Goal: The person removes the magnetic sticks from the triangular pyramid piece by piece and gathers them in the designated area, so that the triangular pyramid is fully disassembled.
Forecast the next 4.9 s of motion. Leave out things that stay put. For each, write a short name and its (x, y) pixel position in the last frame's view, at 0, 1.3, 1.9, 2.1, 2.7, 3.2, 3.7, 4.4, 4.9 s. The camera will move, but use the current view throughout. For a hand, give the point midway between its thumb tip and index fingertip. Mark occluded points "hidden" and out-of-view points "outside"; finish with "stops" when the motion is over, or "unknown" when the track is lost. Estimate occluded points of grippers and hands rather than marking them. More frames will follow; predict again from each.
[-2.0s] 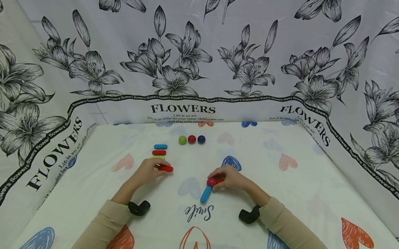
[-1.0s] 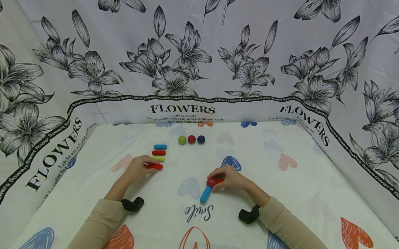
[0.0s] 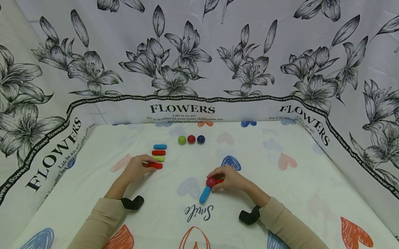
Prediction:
blue magnetic stick: (204, 194) (202, 193) (201, 192) (201, 192) (199, 192) (197, 189) (195, 189) (194, 189) (183, 191)
red magnetic ball: (211, 182) (211, 182) (211, 183) (210, 183) (210, 183) (209, 183) (207, 183) (207, 187) (214, 190)
red magnetic stick: (219, 181) (219, 182) hidden hidden hidden (222, 190) (220, 191) (221, 194) (228, 195)
left hand: (152, 166) (164, 172) (179, 180) (184, 182) (194, 187) (198, 191) (198, 191) (196, 192) (185, 194)

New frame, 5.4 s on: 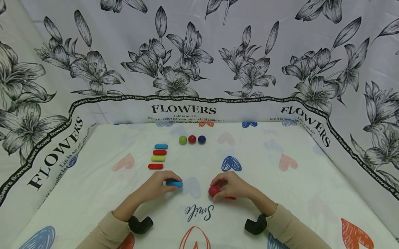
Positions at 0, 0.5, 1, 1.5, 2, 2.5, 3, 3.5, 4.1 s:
blue magnetic stick: (175, 184) (165, 180) (159, 177) (154, 176) stops
left hand: (175, 187) (165, 183) (159, 180) (154, 178) (152, 176) (151, 175) (150, 173) (159, 176) (179, 184)

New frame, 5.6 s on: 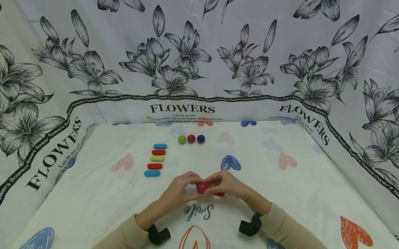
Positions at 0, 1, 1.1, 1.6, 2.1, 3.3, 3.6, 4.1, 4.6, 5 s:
red magnetic ball: (202, 187) (199, 184) (192, 180) (184, 172) (179, 165) (173, 147) (173, 143) (171, 140) stops
red magnetic stick: (217, 194) (214, 184) (217, 184) (217, 183) (216, 184) (214, 183) stops
left hand: (200, 190) (195, 185) (190, 182) (181, 173) (176, 166) (169, 147) (169, 144) (167, 141) stops
right hand: (198, 189) (203, 188) (205, 187) (207, 187) (205, 188) (204, 187) stops

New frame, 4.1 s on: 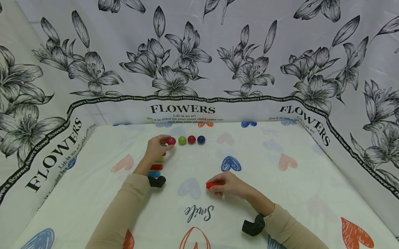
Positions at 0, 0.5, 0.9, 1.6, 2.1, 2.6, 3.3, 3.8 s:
red magnetic stick: (214, 185) (213, 185) (213, 185) (207, 182) (196, 183) (181, 184) (161, 181) (151, 182)
left hand: (167, 142) (167, 139) (167, 139) (167, 140) (162, 138) (156, 140) (140, 147) (134, 156)
right hand: (203, 189) (202, 189) (203, 189) (196, 187) (186, 186) (172, 187) (153, 183) (143, 185)

